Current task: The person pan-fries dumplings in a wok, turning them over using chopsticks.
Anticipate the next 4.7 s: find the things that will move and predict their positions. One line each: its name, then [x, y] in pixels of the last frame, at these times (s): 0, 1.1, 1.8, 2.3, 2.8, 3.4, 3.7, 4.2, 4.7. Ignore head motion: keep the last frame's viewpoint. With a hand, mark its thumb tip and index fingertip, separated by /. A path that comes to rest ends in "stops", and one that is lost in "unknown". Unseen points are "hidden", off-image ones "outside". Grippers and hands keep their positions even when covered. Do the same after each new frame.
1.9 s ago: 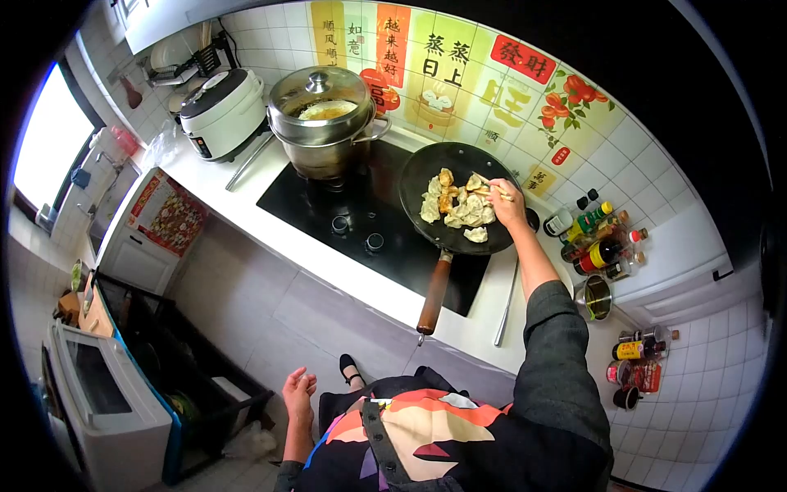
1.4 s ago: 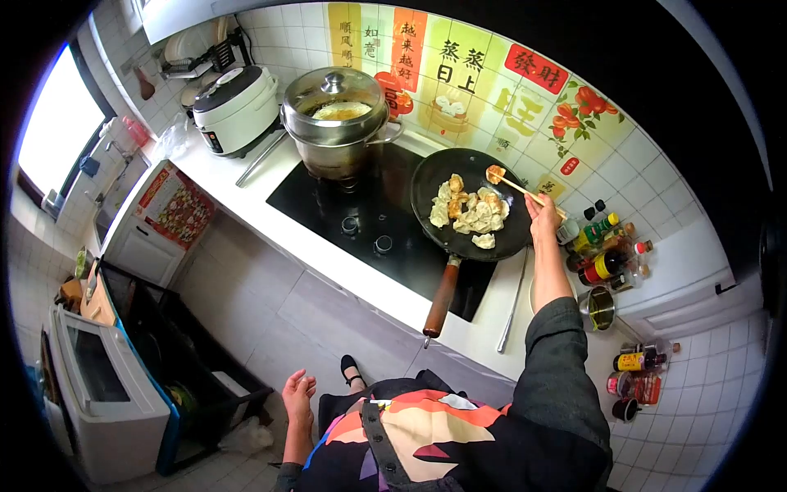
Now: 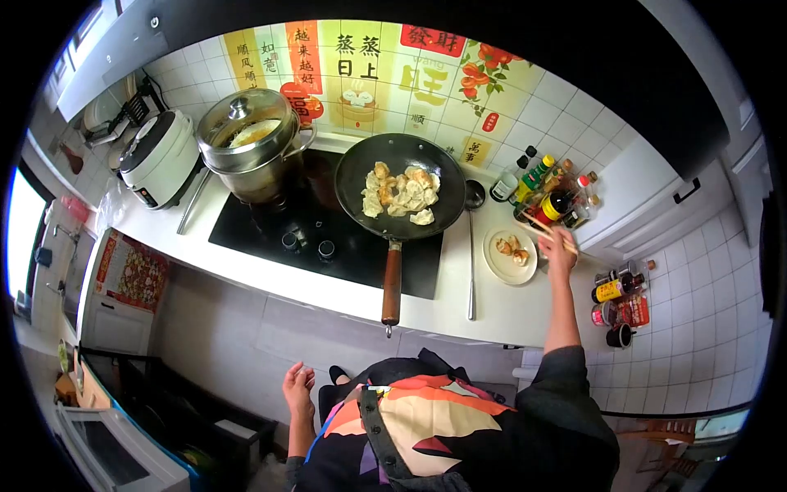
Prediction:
pair of wooden chopsticks: [548, 232] [463, 175] [536, 272] [545, 261] [431, 179] [415, 165] [402, 170] [398, 172] [417, 170]
pale fried dumpling: [414, 173] [427, 163] [503, 256] [500, 257] hidden hidden hidden hidden hidden
left hand: [304, 372]/[301, 364] [288, 392]/[284, 384] [305, 367]/[303, 360] [309, 371]/[307, 363] [294, 380]/[292, 372] [295, 392]/[293, 386] [297, 389]/[294, 383] unknown
right hand: [553, 231]/[552, 229] [484, 175]/[480, 176] [549, 270]/[545, 270] [557, 260]/[555, 258] [435, 169]/[432, 172] [419, 157]/[415, 159] [404, 163]/[402, 166] [394, 164]/[392, 167] [417, 160]/[413, 164]

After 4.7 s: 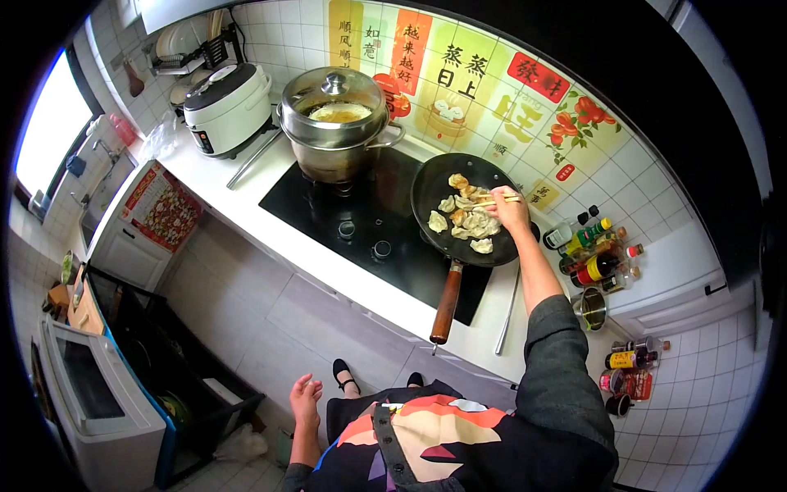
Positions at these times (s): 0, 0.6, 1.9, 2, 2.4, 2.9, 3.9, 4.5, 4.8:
pair of wooden chopsticks: [496, 200] [497, 196] [515, 219] [514, 220] [518, 219] [515, 221] [520, 217] [522, 226] [517, 229]
right hand: [498, 191]/[493, 194] [502, 191]/[499, 191] [519, 212]/[514, 211] [517, 212]/[513, 211] [523, 214]/[518, 212] [529, 218]/[523, 218] [532, 212]/[526, 211] [526, 221]/[521, 220] [522, 223]/[517, 223]

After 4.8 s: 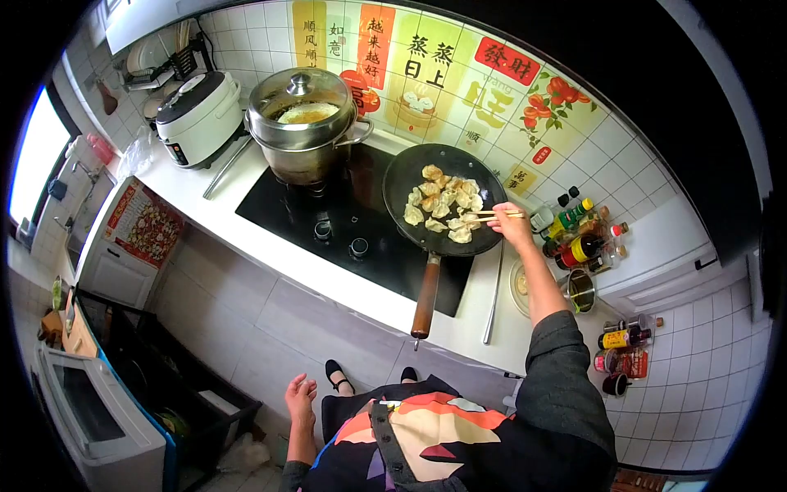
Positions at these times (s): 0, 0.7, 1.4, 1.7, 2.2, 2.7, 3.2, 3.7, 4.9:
pair of wooden chopsticks: [494, 215] [499, 202] [456, 172] [462, 171] [490, 174] [523, 213] [565, 309] [551, 233] [491, 173]
golden fried dumpling: [432, 172] [432, 172] [431, 172] [433, 167] [457, 157] [492, 187] [541, 292] [549, 294] hidden
golden fried dumpling: hidden hidden hidden hidden hidden hidden [474, 188] [474, 188] [457, 177]
left hand: [306, 384]/[305, 376] [304, 387]/[302, 379] [301, 390]/[298, 383] [298, 395]/[295, 388] [292, 382]/[291, 374] [275, 358]/[275, 350] [299, 355]/[299, 347] [302, 368]/[301, 360] [324, 417]/[321, 410]
right hand: [498, 209]/[493, 210] [499, 196]/[495, 194] [454, 170]/[451, 168] [467, 162]/[464, 164] [523, 182]/[516, 182] [555, 228]/[548, 227] [580, 308]/[576, 309] [564, 234]/[559, 231] [502, 166]/[498, 168]

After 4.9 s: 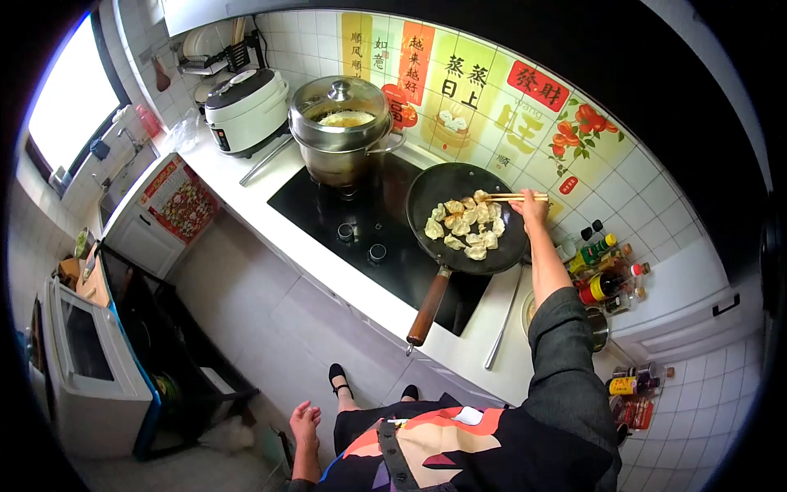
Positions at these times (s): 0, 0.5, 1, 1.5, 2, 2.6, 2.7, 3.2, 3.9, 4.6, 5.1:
pair of wooden chopsticks: [514, 197] [530, 203] [553, 244] [581, 345] [571, 335] [490, 250] [490, 244] [508, 244] [505, 247] [504, 253] [520, 245]
golden fried dumpling: [481, 197] [492, 189] [511, 220] [552, 325] [540, 326] hidden hidden hidden hidden hidden hidden
left hand: [310, 409]/[309, 403] [308, 400]/[306, 393] [303, 384]/[303, 377] [318, 370]/[320, 364] [322, 369]/[322, 362] [309, 366]/[310, 359] [304, 369]/[305, 362] [301, 370]/[301, 363] [303, 365]/[303, 358] [305, 366]/[306, 358] [298, 370]/[299, 363]
right hand: [525, 190]/[521, 192] [547, 200]/[542, 201] [571, 244]/[565, 244] [594, 342]/[590, 343] [581, 333]/[578, 332] [496, 243]/[491, 243] [494, 235]/[488, 236] [519, 238]/[514, 239] [507, 241]/[505, 245] [505, 248]/[502, 250] [530, 238]/[527, 239]

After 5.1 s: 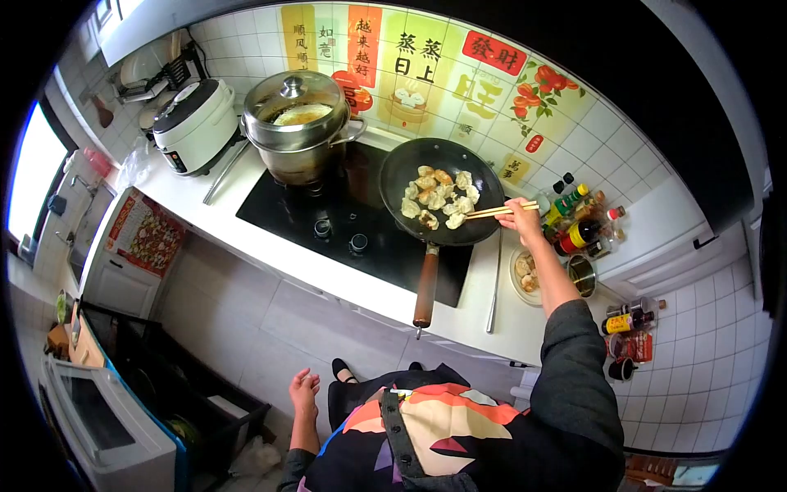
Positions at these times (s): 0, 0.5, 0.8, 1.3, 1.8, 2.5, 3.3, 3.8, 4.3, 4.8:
pair of wooden chopsticks: [500, 210] [485, 213] [495, 213] [484, 218] [496, 224] [492, 212] [497, 215] [482, 210] [487, 196] [491, 198]
pale fried dumpling: hidden hidden hidden hidden hidden [450, 209] [450, 209] [451, 209] [441, 200] [440, 196]
right hand: [509, 202]/[506, 203] [495, 201]/[492, 204] [507, 204]/[504, 205] [491, 211]/[486, 210] [501, 215]/[497, 220] [498, 205]/[491, 207] [506, 205]/[502, 207] [485, 203]/[481, 204] [498, 189]/[494, 190] [497, 191]/[493, 192]

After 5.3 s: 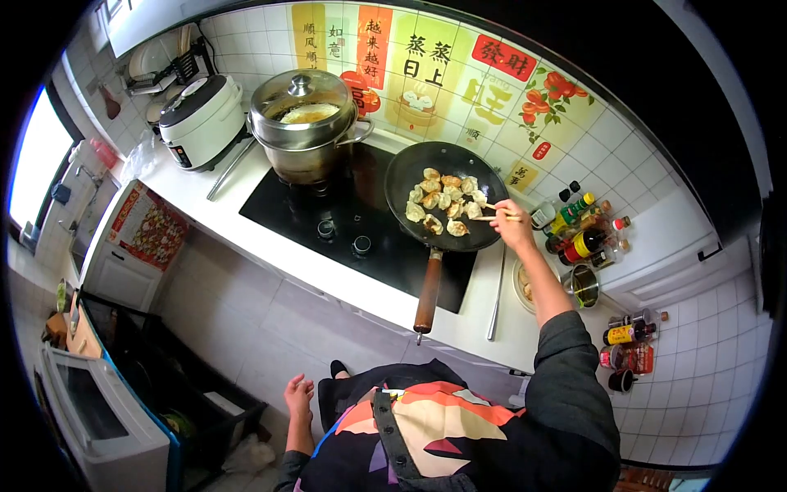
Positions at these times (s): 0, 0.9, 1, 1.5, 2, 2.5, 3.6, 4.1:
pair of wooden chopsticks: [496, 218] [502, 197] [501, 197] [498, 208] [485, 216] [497, 205] [475, 211] [483, 209]
right hand: [500, 211]/[497, 208] [506, 191]/[502, 191] [504, 191]/[501, 191] [503, 201]/[500, 200] [487, 222]/[485, 216] [500, 201]/[498, 204] [476, 209]/[473, 206] [494, 200]/[493, 201]

